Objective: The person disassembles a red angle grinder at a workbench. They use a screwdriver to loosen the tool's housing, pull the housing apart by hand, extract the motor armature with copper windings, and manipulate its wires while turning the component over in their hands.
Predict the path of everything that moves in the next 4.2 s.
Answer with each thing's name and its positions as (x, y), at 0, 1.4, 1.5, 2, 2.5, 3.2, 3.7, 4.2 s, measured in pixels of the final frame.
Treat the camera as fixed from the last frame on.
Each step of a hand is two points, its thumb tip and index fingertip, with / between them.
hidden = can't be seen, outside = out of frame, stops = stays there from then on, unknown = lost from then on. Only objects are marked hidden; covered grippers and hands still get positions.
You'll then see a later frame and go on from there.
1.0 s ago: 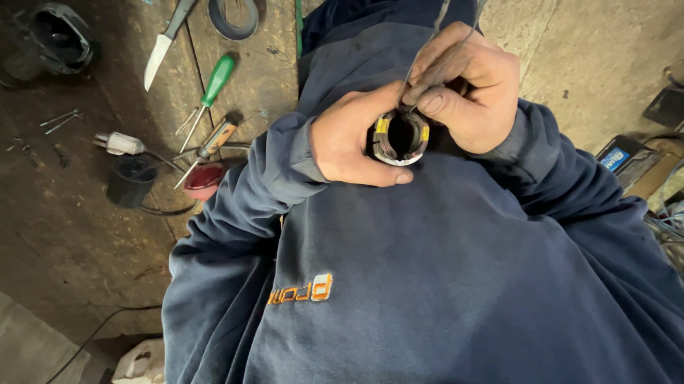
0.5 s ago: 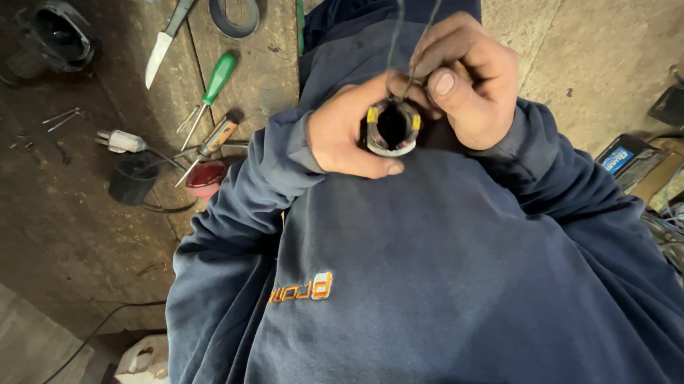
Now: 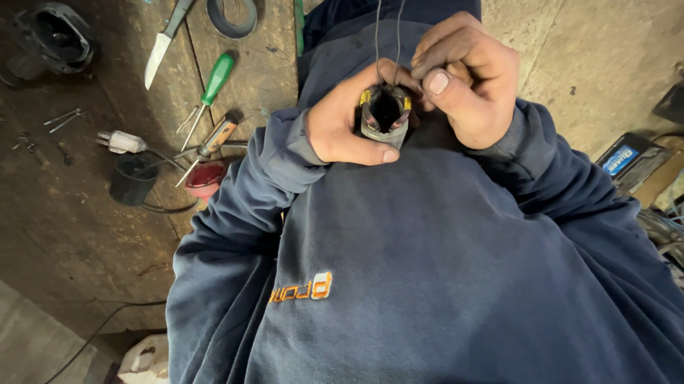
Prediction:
motor stator with copper windings and wires: (385, 115) (396, 142) (396, 140) (393, 133) (391, 131) (388, 130) (361, 119) (372, 126)
left hand: (392, 158)/(413, 95) (402, 172)/(415, 117) (401, 171)/(414, 117) (401, 167)/(411, 108) (398, 165)/(404, 106) (396, 167)/(396, 110) (356, 157)/(384, 102) (376, 178)/(390, 96)
right hand: (434, 77)/(426, 78) (427, 86)/(429, 83) (427, 86)/(429, 85) (424, 81)/(424, 81) (421, 83)/(422, 80) (419, 84)/(418, 85) (412, 90)/(406, 80) (410, 85)/(407, 76)

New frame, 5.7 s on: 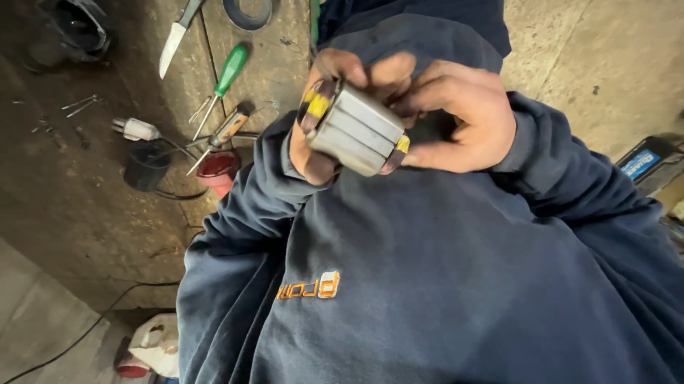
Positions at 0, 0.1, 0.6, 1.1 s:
motor stator with copper windings and wires: (355, 129) (364, 121) (349, 124) (349, 143)
left hand: (322, 184)/(363, 83) (308, 167)/(361, 75) (295, 153)/(350, 78) (323, 188)/(355, 146)
right hand: (404, 157)/(407, 110) (404, 144)/(418, 109) (389, 173)/(412, 128) (390, 191)/(403, 132)

